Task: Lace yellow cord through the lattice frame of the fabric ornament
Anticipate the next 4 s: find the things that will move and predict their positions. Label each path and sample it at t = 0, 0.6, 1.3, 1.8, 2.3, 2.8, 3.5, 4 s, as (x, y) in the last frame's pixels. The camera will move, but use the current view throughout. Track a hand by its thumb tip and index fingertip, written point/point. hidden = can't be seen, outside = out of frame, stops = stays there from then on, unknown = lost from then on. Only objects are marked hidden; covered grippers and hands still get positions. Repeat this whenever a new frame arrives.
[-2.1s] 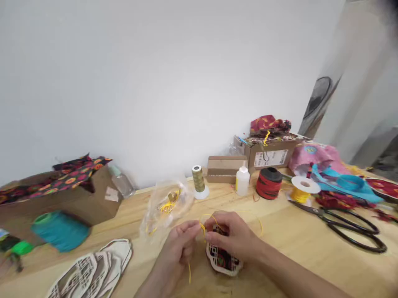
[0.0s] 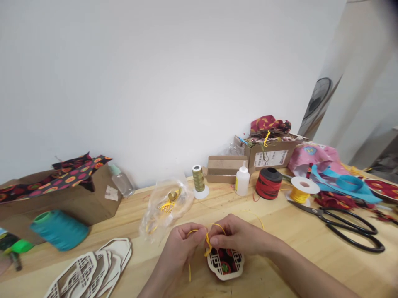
wooden lattice ornament with patterned fabric: (225, 259) (219, 252) stops
yellow knotted cord: (208, 238) (205, 235) (202, 241) (204, 236) (204, 236) (206, 233) (202, 233) (204, 230)
left hand: (207, 228)/(206, 234) (209, 229)/(209, 232) (198, 235)/(204, 233) (204, 231)/(205, 237) (204, 230)/(205, 238) stops
right hand: (212, 242)/(216, 254) (206, 244)/(204, 243) (212, 235)/(209, 242) (223, 210)/(226, 218) (221, 210)/(221, 215) (224, 203)/(225, 207) (225, 206)/(217, 209) (226, 205)/(226, 208)

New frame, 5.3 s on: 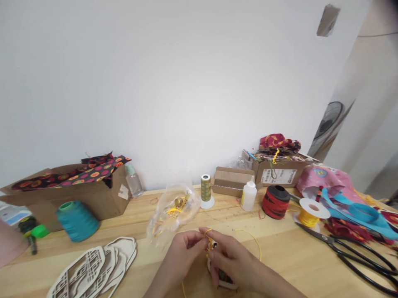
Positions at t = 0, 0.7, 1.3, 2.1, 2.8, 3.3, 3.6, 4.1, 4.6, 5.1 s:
left hand: (211, 237)/(215, 245) (211, 243)/(212, 250) (211, 241)/(209, 250) (209, 234)/(209, 230) (211, 242)/(209, 234) (204, 235)/(202, 229) (204, 232)/(200, 226) (208, 237)/(209, 239) (211, 238)/(213, 240) (211, 237)/(209, 243)
right hand: (208, 253)/(199, 230) (210, 246)/(205, 258) (212, 246)/(209, 257) (213, 236)/(210, 252) (214, 241)/(210, 247) (242, 218)/(249, 232) (253, 217)/(246, 238) (218, 225)/(220, 245) (226, 219)/(219, 226) (238, 211)/(230, 214)

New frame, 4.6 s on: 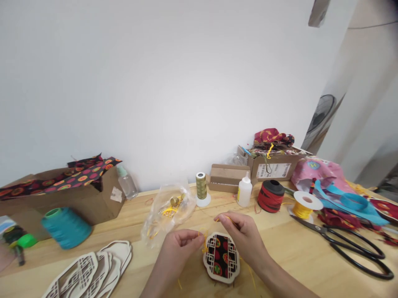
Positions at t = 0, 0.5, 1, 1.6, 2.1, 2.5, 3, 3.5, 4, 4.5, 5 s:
right hand: (221, 217)/(215, 225) (233, 209)/(224, 212) (238, 200)/(229, 203) (212, 233)/(205, 239) (214, 235)/(207, 241) (213, 231)/(209, 238) stops

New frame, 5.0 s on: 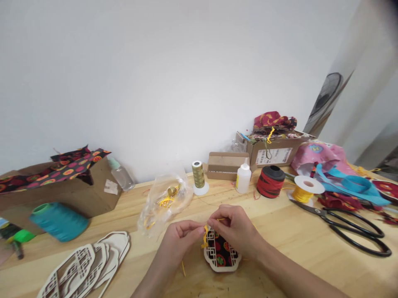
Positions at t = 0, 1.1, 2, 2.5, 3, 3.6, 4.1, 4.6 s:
left hand: (208, 229)/(211, 228) (205, 225)/(204, 239) (207, 227)/(207, 233) (198, 222)/(200, 223) (202, 221)/(202, 226) (201, 223)/(202, 227) (207, 230)/(206, 235) (207, 227)/(205, 231)
right hand: (211, 220)/(209, 224) (208, 226)/(207, 231) (210, 223)/(209, 228) (207, 236)/(201, 238) (210, 230)/(210, 238) (217, 233)/(211, 227) (216, 212)/(231, 231) (218, 203)/(227, 219)

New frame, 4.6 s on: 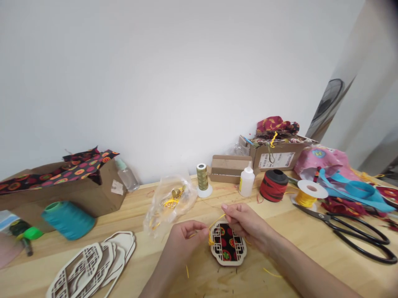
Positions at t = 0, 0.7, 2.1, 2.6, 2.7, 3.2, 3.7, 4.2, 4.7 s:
left hand: (213, 228)/(210, 233) (212, 228)/(213, 240) (211, 229)/(212, 228) (212, 230)/(211, 226) (213, 230)/(212, 226) (209, 227)/(206, 224) (210, 230)/(207, 229) (216, 234)/(217, 237) (216, 232)/(218, 233)
right hand: (223, 204)/(232, 221) (228, 224)/(210, 206) (213, 234)/(212, 233) (213, 230)/(213, 235) (214, 230)/(214, 235) (226, 219)/(229, 223) (243, 201)/(247, 207) (253, 192)/(257, 199) (234, 218)/(238, 218)

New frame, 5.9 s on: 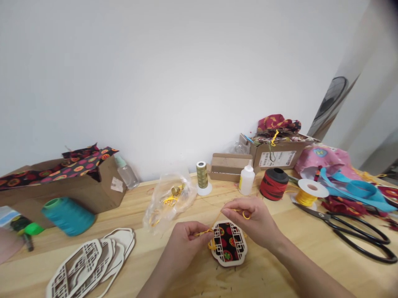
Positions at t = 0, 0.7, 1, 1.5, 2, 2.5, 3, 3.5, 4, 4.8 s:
left hand: (214, 232)/(216, 233) (210, 226)/(210, 225) (206, 222)/(210, 224) (211, 224)/(214, 224) (213, 228)/(216, 226) stops
right hand: (225, 210)/(222, 217) (231, 201)/(229, 207) (231, 200)/(230, 207) (234, 199)/(233, 205) (222, 208)/(219, 203) (216, 221)/(213, 226) (216, 221)/(213, 225) (215, 219)/(214, 225) (214, 223)/(212, 227) (216, 218)/(214, 224)

